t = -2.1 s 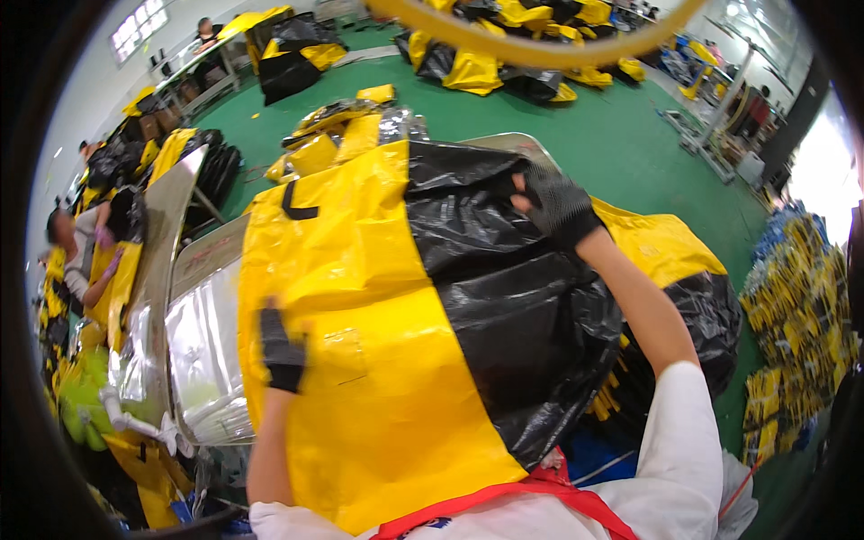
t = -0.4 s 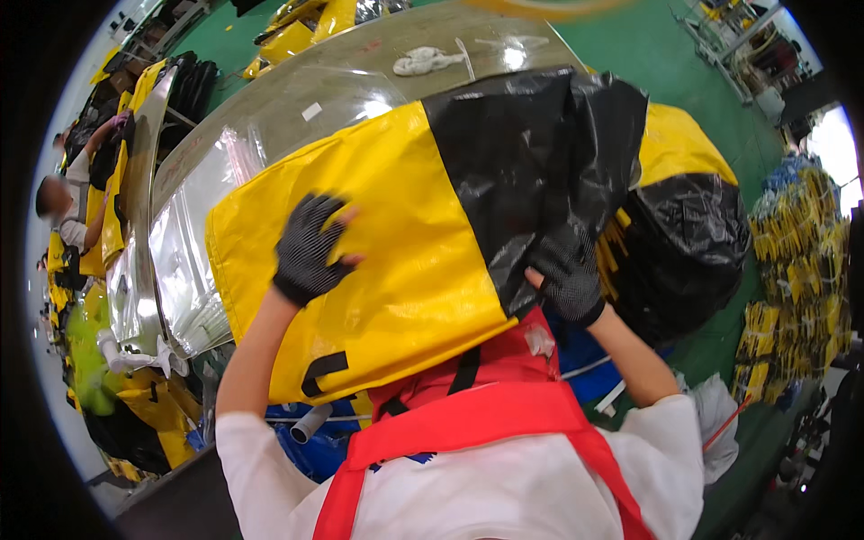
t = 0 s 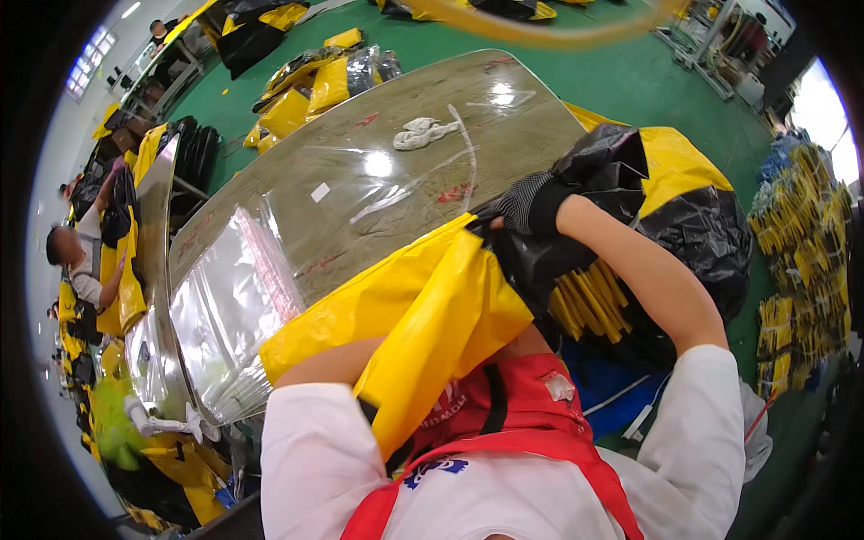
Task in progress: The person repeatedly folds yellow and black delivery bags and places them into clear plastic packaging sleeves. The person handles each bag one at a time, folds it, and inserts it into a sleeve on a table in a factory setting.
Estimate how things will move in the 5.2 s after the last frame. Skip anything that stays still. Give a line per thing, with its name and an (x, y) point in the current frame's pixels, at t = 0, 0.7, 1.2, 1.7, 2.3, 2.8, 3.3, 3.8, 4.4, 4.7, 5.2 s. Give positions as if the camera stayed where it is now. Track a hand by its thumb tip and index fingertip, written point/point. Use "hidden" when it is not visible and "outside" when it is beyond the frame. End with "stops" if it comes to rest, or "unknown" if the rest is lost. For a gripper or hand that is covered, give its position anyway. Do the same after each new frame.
yellow and black delivery bag: (459, 290) (455, 289) (465, 279) (469, 257) (409, 294) (393, 312) (437, 278) (467, 263) (463, 267) (488, 263) (508, 312)
left hand: (489, 318)/(507, 290) (276, 367)/(271, 367) (404, 310)/(386, 272) (538, 244)/(517, 199) (462, 286)/(464, 246) (291, 380)/(290, 360) (378, 259)/(371, 232) (520, 279)/(527, 223) (386, 231)/(381, 228) (482, 238)/(511, 208) (475, 217)/(497, 228)
right hand: (498, 227)/(502, 215) (511, 218)/(521, 215) (575, 217)/(589, 202) (607, 172)/(629, 157) (472, 309)/(445, 276) (393, 311)/(393, 263) (395, 313)/(391, 281) (428, 328)/(426, 295) (532, 278)/(537, 243) (546, 289)/(552, 260) (579, 297)/(583, 278)

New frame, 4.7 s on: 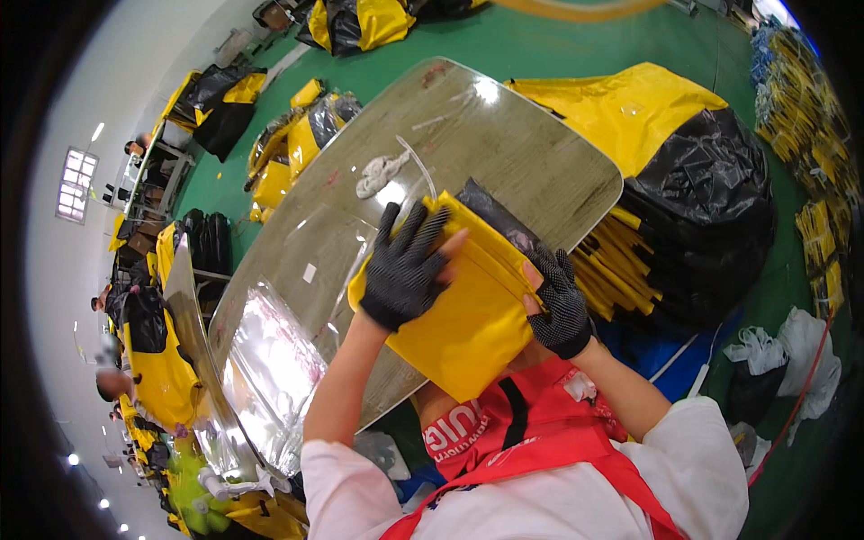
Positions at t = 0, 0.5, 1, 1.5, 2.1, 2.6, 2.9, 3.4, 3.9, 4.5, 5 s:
yellow and black delivery bag: (456, 290) (487, 335) (518, 293) (514, 328) (451, 397) (455, 396) (454, 399) (451, 402) (464, 399) (463, 405) (454, 397)
clear plastic packaging sleeve: (331, 267) (331, 267) (331, 267) (360, 299) (352, 300) (374, 280) (373, 283) (366, 288) (367, 305) (403, 314) (397, 328)
left hand: (444, 266)/(460, 229) (417, 256)/(460, 250) (429, 348)/(435, 341) (385, 330)/(392, 308) (394, 376)/(389, 348) (377, 384)/(339, 368) (375, 385)/(366, 366) (377, 397)/(382, 379) (418, 414)/(419, 407) (422, 436)/(421, 410) (384, 407)/(397, 390)
right hand: (529, 296)/(524, 266) (565, 296)/(557, 277) (585, 314)/(572, 287) (586, 334)/(570, 306) (443, 303)/(457, 301) (475, 319)/(482, 294) (487, 322)/(495, 315) (487, 318)/(490, 312) (495, 360)/(503, 345) (525, 433)/(516, 378) (484, 355)/(484, 345)

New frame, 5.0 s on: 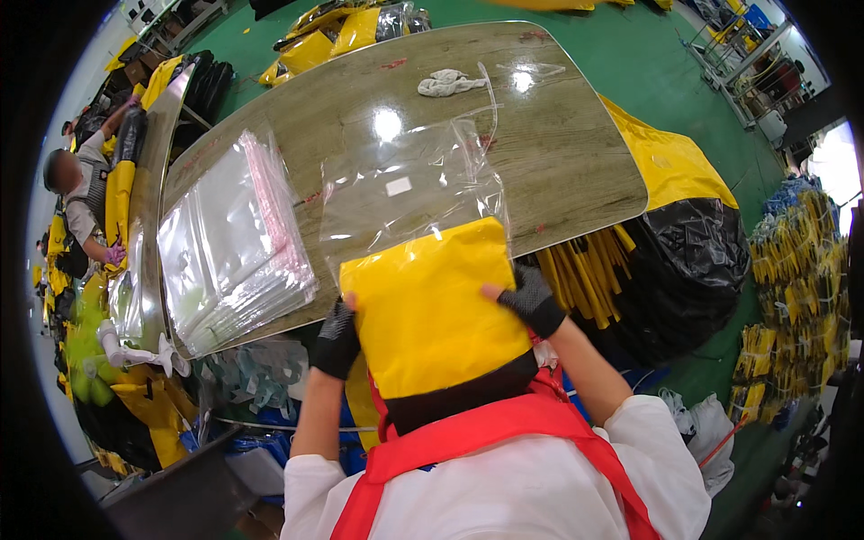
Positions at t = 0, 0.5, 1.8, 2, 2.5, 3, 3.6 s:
yellow and black delivery bag: (436, 319) (442, 335) (448, 320) (445, 301) (405, 185) (412, 175) (405, 173)
clear plastic packaging sleeve: (416, 223) (435, 261) (440, 281) (433, 264) (383, 185) (395, 170) (385, 168)
left hand: (359, 301)/(373, 290) (380, 325)/(386, 311) (421, 385)/(407, 362) (414, 367)/(402, 347) (409, 220)/(374, 132) (463, 211)/(456, 151) (456, 210)/(439, 160)
right hand: (488, 287)/(483, 280) (495, 323)/(486, 302) (504, 374)/(508, 348) (523, 353)/(515, 329) (512, 222)/(527, 189) (496, 169)/(484, 179) (451, 174)/(455, 150)

